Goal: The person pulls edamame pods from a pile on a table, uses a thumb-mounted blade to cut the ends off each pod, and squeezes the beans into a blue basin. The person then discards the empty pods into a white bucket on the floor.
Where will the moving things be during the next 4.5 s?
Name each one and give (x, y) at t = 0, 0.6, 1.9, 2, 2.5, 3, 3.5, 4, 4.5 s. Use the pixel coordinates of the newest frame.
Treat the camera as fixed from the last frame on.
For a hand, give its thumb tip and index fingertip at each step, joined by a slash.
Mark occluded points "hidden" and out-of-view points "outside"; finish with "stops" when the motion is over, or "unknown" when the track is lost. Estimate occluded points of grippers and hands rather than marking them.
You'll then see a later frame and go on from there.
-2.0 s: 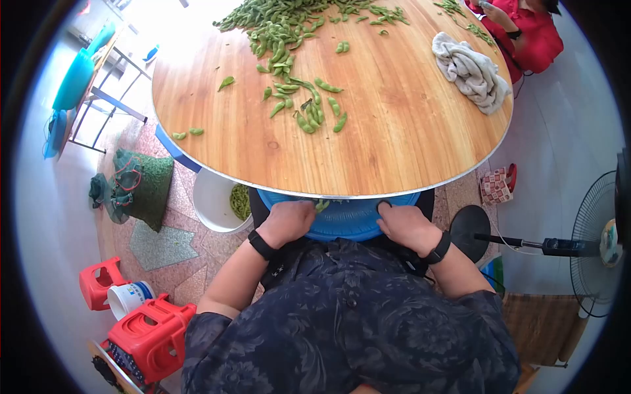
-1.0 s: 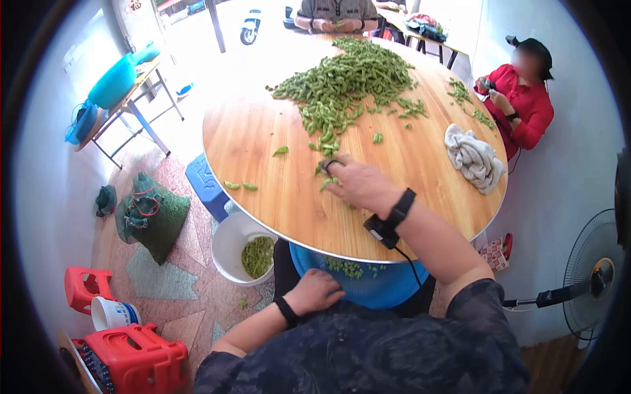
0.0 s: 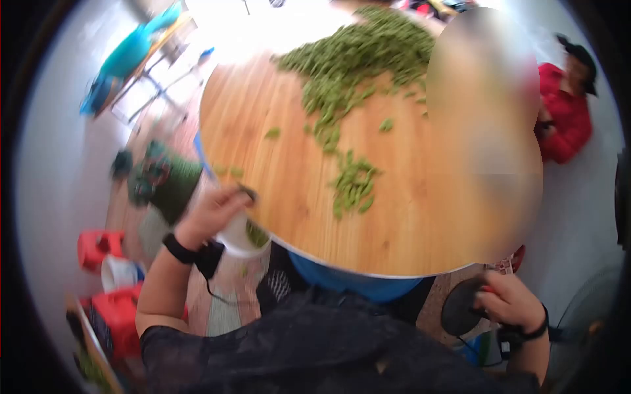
red-handled cutting tool: (486, 290) (550, 219) (452, 129) (448, 131) (464, 173) (429, 154) (454, 197) (468, 238) (345, 256)
heap of green edamame pods: (329, 91) (329, 91) (340, 73) (350, 81) (393, 157) (389, 175) (383, 179) stops
right hand: (480, 297)/(486, 296) (547, 221)/(539, 213) (446, 133)/(449, 142) (441, 136)/(444, 144) (451, 173)/(453, 178) (418, 161)/(428, 160) (449, 201)/(456, 197) (464, 237)/(462, 236) (349, 256)/(355, 251)

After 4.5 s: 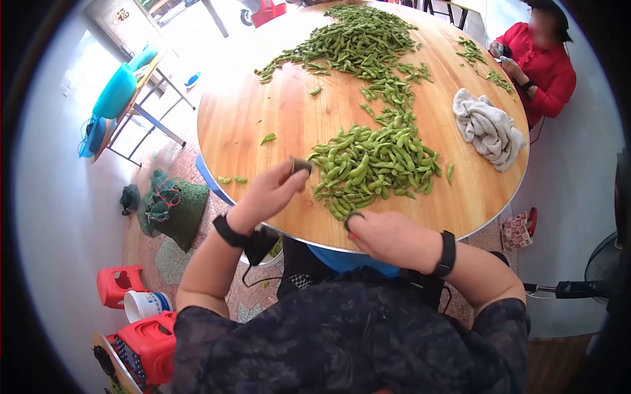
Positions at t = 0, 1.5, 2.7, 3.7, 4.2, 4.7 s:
red-handled cutting tool: (352, 236) (405, 226) (386, 275) hidden hidden hidden
green edamame pod: hidden (372, 229) (367, 249) (358, 256) (353, 265) (252, 236)
left hand: (305, 176)/(309, 171) (366, 241)/(368, 252) (354, 254)/(363, 261) (351, 268)/(338, 274) (344, 279)/(331, 279) (237, 251)/(226, 243)
right hand: (355, 236)/(361, 230) (399, 236)/(394, 224) (374, 251)/(364, 253) (375, 258)/(381, 252) (364, 267)/(377, 264) (365, 212)/(369, 204)

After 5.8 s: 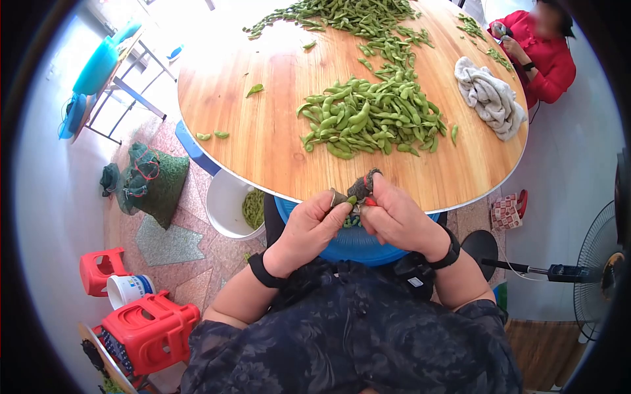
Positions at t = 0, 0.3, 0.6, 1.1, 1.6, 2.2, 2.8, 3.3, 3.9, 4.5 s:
red-handled cutting tool: (370, 202) (368, 207) (380, 223) (401, 250) (384, 231) (407, 193) (429, 155) (418, 201) (410, 174) (399, 227)
green edamame pod: (352, 201) (352, 208) (352, 235) (361, 232) (316, 223) hidden hidden hidden hidden hidden
green edamame pod: hidden hidden hidden hidden hidden hidden (398, 113) (381, 171) (354, 175) (364, 201)
left hand: (345, 205)/(345, 217) (346, 211)/(338, 221) (346, 229)/(350, 240) (356, 235)/(341, 235) (313, 233)/(308, 229) (217, 212)/(207, 198) (305, 201)/(302, 181) (379, 187)/(386, 181) (351, 190)/(356, 198) (363, 211)/(347, 214)
right hand: (369, 209)/(370, 204) (364, 214)/(365, 207) (361, 231)/(357, 224) (367, 227)/(361, 228) (370, 238)/(367, 223) (352, 130)/(357, 120) (396, 122)/(399, 114) (395, 152)/(395, 141) (405, 176)/(399, 158) (380, 207)/(370, 203)

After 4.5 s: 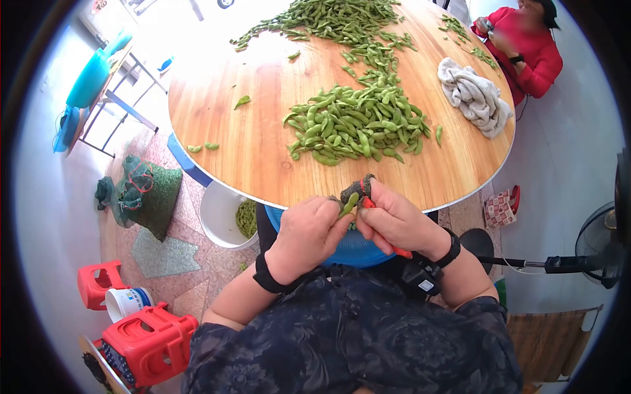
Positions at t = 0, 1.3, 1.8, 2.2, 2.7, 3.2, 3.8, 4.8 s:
red-handled cutting tool: (385, 229) (369, 232) (377, 231) (384, 230) (392, 229) (377, 222) (356, 212) (360, 228)
green edamame pod: (349, 205) (345, 228) (338, 246) (338, 240) (368, 228) (227, 218) hidden hidden
green edamame pod: hidden hidden hidden hidden hidden hidden (325, 207) (344, 227)
left hand: (348, 215)/(332, 218) (333, 228)/(338, 245) (332, 252)/(322, 255) (327, 241)/(325, 242) (339, 239)/(339, 229) (239, 233)/(243, 232) (311, 203)/(340, 220) (342, 230)/(342, 239)
right hand: (365, 210)/(354, 207) (353, 231)/(358, 226) (349, 244)/(357, 238) (357, 247)/(360, 236) (381, 231)/(388, 225) (334, 157)/(337, 151) (335, 212)/(331, 192) (358, 235)/(362, 227)

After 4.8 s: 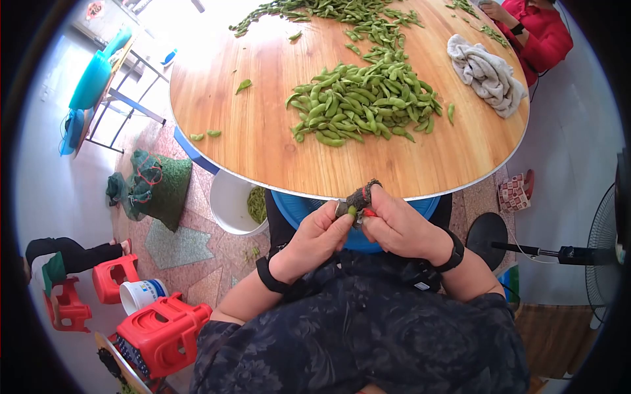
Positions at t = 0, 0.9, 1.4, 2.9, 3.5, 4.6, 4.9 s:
red-handled cutting tool: (369, 213) (370, 219) (382, 216) (397, 223) (389, 237) hidden hidden
green edamame pod: (352, 212) (353, 226) (365, 227) hidden hidden hidden hidden
green edamame pod: hidden hidden hidden (359, 189) (357, 210) (346, 223) (299, 216)
left hand: (349, 215)/(350, 225) (341, 220)/(353, 225) (356, 227)/(347, 227) (357, 201)/(353, 215) (352, 220)/(348, 228) (340, 228)/(329, 242) (289, 219)/(284, 228)
right hand: (367, 220)/(371, 212) (361, 231)/(356, 220) (371, 229)/(368, 222) (379, 196)/(370, 199) (369, 211)/(358, 214) (353, 227)/(361, 216) (373, 226)/(368, 216)

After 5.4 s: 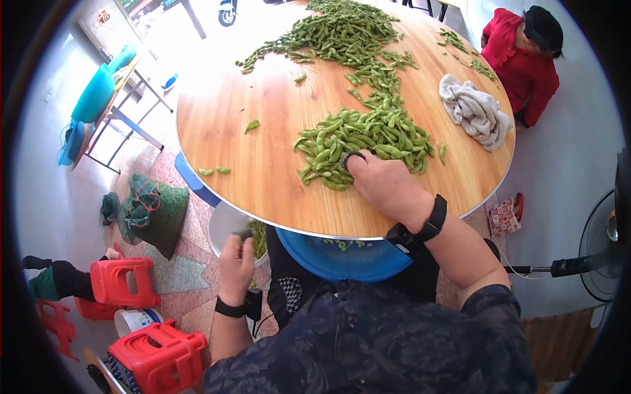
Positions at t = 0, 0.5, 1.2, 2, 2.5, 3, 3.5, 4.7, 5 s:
red-handled cutting tool: hidden hidden (394, 217) (395, 266) (381, 274) (374, 284) (365, 266) hidden hidden
green edamame pod: hidden hidden (360, 221) (364, 240) (357, 245) (349, 248) (349, 263) (351, 277) (290, 257)
left hand: (247, 240)/(247, 234) (351, 241)/(354, 240) (352, 224)/(362, 234) (361, 251)/(347, 254) (355, 258)/(337, 259) (344, 251)/(337, 265) (344, 267)/(335, 284) (342, 274)/(339, 287) (279, 258)/(277, 268)
right hand: (358, 175)/(362, 169) (357, 181)/(355, 172) (388, 217)/(382, 208) (377, 245)/(369, 245) (361, 247)/(357, 252) (355, 252)/(349, 256) (357, 266)/(366, 258) (357, 272)/(361, 265) (378, 255)/(381, 242)

